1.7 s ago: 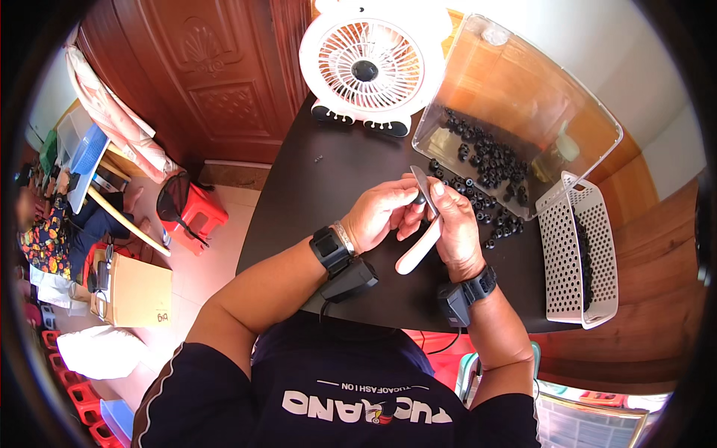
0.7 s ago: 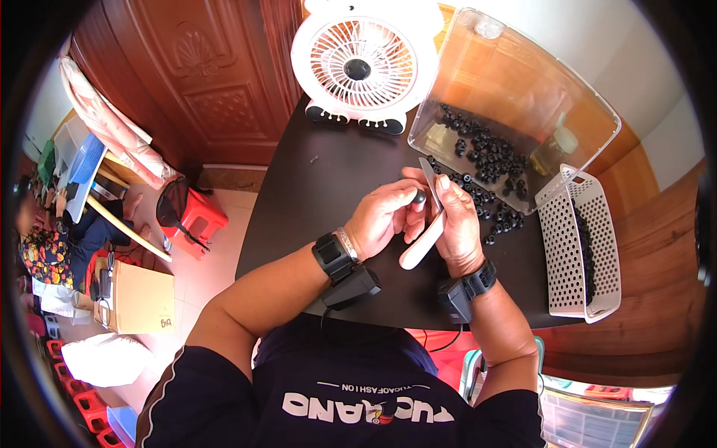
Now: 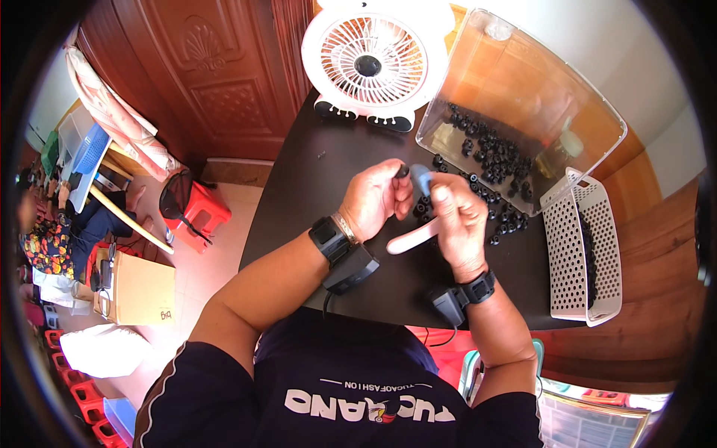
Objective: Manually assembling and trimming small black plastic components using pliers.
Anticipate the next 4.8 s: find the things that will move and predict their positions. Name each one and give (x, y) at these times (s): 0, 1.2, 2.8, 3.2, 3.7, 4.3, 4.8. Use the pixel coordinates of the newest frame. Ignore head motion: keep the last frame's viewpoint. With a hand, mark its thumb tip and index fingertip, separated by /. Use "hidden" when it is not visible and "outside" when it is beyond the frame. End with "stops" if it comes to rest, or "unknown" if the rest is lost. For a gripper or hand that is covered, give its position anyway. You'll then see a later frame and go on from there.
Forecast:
pink-handled folding knife: (435, 220) (458, 204) (420, 223) (416, 226) (442, 210) (435, 217) (427, 222)
small black plastic cap: (402, 171) hidden (389, 204) (388, 206) (395, 214) (400, 224) (401, 230)
small black plastic cap: hidden (406, 176) (403, 173) (400, 172) (413, 185) (420, 198) (417, 194)
left hand: (393, 166)/(405, 178) (407, 173)/(409, 183) (398, 160)/(401, 185) (392, 158)/(400, 180) (407, 171)/(407, 197) (417, 182)/(414, 209) (416, 190)/(415, 209)
right hand: (437, 191)/(426, 203) (469, 165)/(445, 167) (410, 203)/(410, 213) (403, 210)/(412, 217) (450, 176)/(430, 176) (439, 179)/(412, 183) (428, 188)/(407, 186)

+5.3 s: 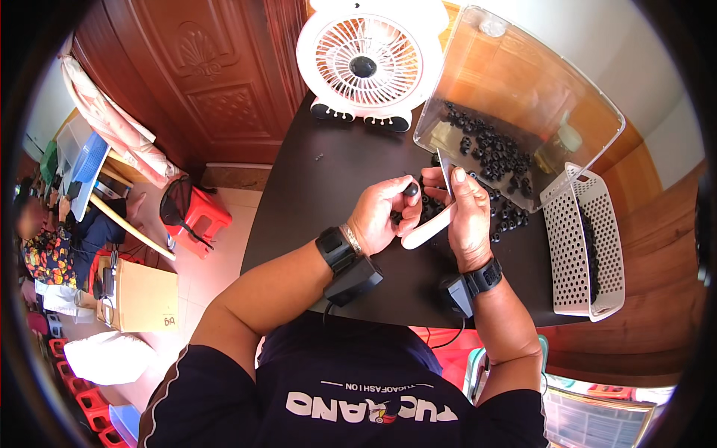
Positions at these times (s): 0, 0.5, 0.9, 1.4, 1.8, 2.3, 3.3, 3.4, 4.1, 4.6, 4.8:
pink-handled folding knife: (449, 208) (420, 225) (436, 217) (475, 187) (470, 190) (463, 192) (435, 214) (435, 214) (442, 207) (426, 219) (424, 220)
small black plastic cap: (397, 217) (387, 208) (379, 198) hidden hidden hidden hidden hidden hidden hidden hidden
small black plastic cap: (411, 189) (396, 177) (387, 167) hidden hidden hidden hidden hidden hidden hidden hidden
small black plastic cap: hidden hidden hidden hidden hidden hidden (413, 184) (415, 184) (425, 192) (410, 182) (404, 178)
left hand: (406, 176)/(408, 202) (390, 165)/(398, 186) (379, 156)/(392, 173) (419, 201)/(415, 199) (417, 207)/(414, 194) (416, 193)/(410, 193) (411, 173)/(419, 187) (411, 172)/(419, 187) (424, 181)/(431, 193) (403, 172)/(407, 191) (399, 171)/(403, 188)
right hand: (457, 173)/(434, 171) (410, 202)/(410, 210) (440, 187)/(428, 198) (489, 155)/(467, 162) (481, 156)/(460, 165) (472, 157)/(452, 168) (436, 180)/(417, 180) (436, 180)/(417, 180) (445, 175)/(429, 187) (422, 191)/(418, 199) (417, 195)/(416, 202)

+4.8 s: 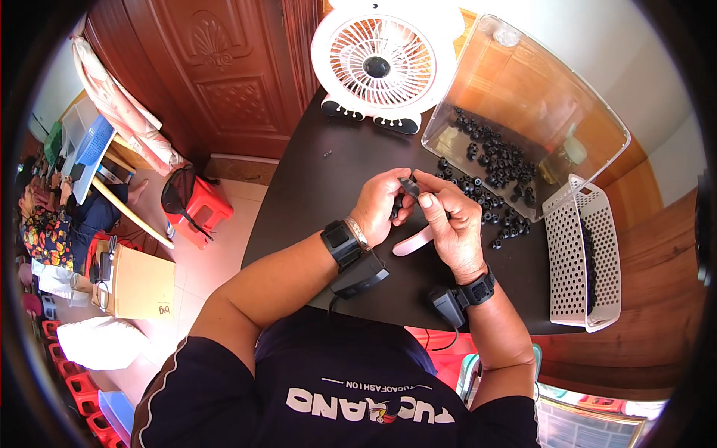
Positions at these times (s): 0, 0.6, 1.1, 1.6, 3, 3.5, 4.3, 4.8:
pink-handled folding knife: (429, 222) (442, 218) (441, 219) (450, 217) (439, 217) stops
small black plastic cap: (411, 179) (424, 194) stops
left hand: (406, 173)/(410, 190) (423, 179)/(418, 204) (425, 181)/(420, 207) (418, 179)/(420, 202) (419, 182)/(416, 205) stops
right hand: (424, 197)/(422, 204) (443, 183)/(420, 178) (443, 183)/(417, 182) (460, 179)/(434, 168) (443, 183)/(422, 184) (444, 181)/(416, 178) stops

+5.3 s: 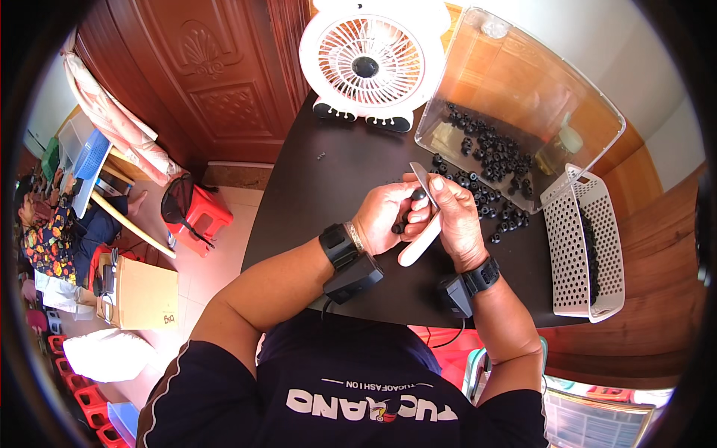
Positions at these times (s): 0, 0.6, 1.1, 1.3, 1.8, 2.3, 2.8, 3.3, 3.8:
pink-handled folding knife: (437, 215) (433, 219) (465, 194) (472, 189) (487, 180) (474, 184) (439, 208) (440, 207) (447, 203)
small black plastic cap: (419, 194) (414, 195) (381, 175) (375, 176) hidden hidden hidden hidden hidden
left hand: (417, 180)/(413, 207) (416, 183)/(412, 206) (383, 151)/(397, 167) (388, 154)/(392, 172) (428, 196)/(422, 187) (423, 182)/(423, 186) (414, 176)/(421, 179) (415, 173)/(424, 184) (422, 179)/(428, 192)
right hand: (439, 177)/(412, 176) (431, 181)/(408, 179) (476, 160)/(451, 165) (485, 156)/(460, 162) (501, 152)/(481, 157) (484, 152)/(462, 155) (437, 176)/(427, 186) (440, 174)/(424, 180) (447, 171)/(431, 182)

